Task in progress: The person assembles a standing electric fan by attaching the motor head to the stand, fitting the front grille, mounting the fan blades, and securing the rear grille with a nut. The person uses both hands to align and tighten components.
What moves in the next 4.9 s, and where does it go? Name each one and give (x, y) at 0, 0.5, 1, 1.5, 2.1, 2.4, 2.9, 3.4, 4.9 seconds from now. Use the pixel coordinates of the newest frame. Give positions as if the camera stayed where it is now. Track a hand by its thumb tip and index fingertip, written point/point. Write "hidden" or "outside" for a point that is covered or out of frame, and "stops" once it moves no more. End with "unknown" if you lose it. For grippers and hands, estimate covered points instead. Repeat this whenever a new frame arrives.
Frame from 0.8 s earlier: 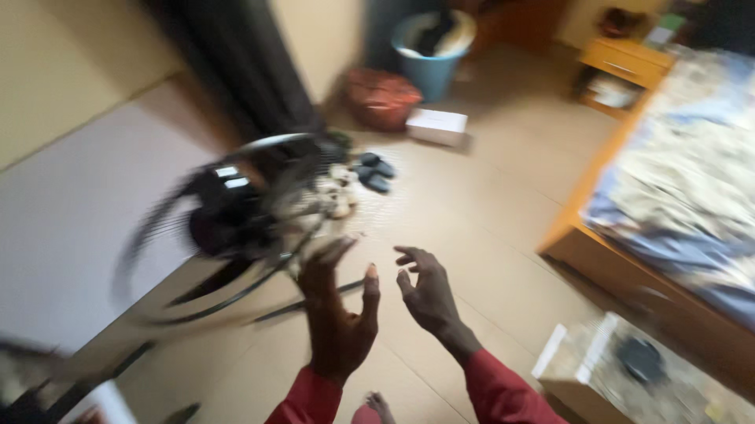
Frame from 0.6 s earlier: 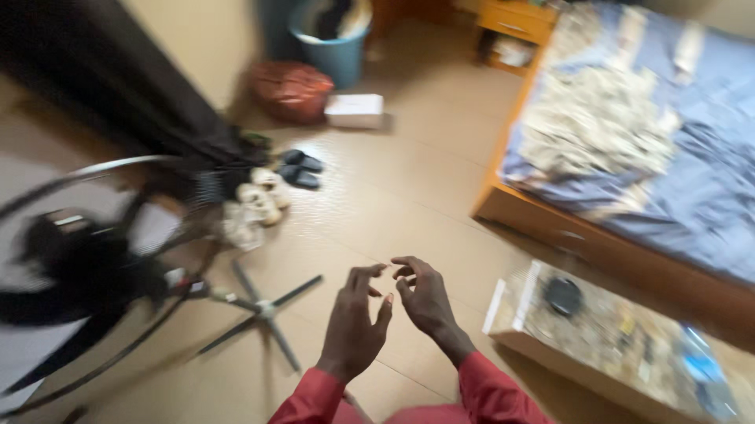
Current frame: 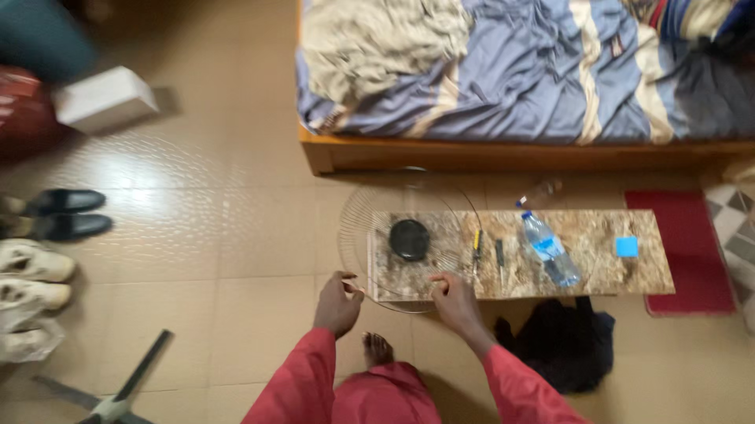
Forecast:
round wire fan grille: (409, 240) (416, 242) (410, 240) (383, 236) (382, 247) (381, 252) (407, 251) (413, 248) (417, 252)
black round fan center cap: (408, 240) (408, 240) (407, 237) (418, 214) (385, 220) (411, 215) (411, 240) (398, 239) (398, 241)
left hand: (361, 291)/(351, 275) (366, 268)/(347, 260) (350, 265)/(356, 259) (315, 259)/(324, 252) (312, 267)/(321, 262) (310, 269)/(319, 264) (324, 254)/(333, 252) (328, 248)/(338, 246) (327, 246)/(337, 245)
right hand: (436, 288)/(433, 278) (439, 255)/(444, 249) (430, 244)/(434, 246) (443, 236)/(447, 223) (421, 240)/(418, 238) (450, 232)/(454, 228) (444, 252)/(443, 241) (428, 253)/(417, 246) (421, 238)/(408, 238)

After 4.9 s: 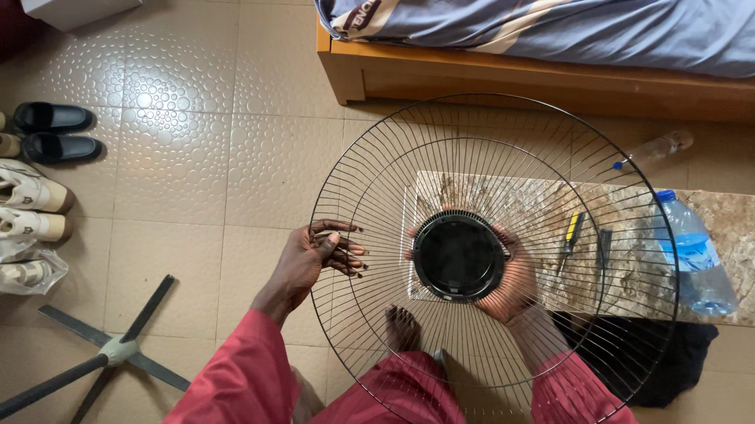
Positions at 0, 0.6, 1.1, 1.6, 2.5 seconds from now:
round wire fan grille: (484, 259) (476, 258) (471, 258) (473, 255) (465, 250)
right hand: (490, 227)/(467, 225) (498, 229)/(468, 229) (501, 236)/(481, 236) (499, 238)/(479, 232) (522, 245)/(484, 246)

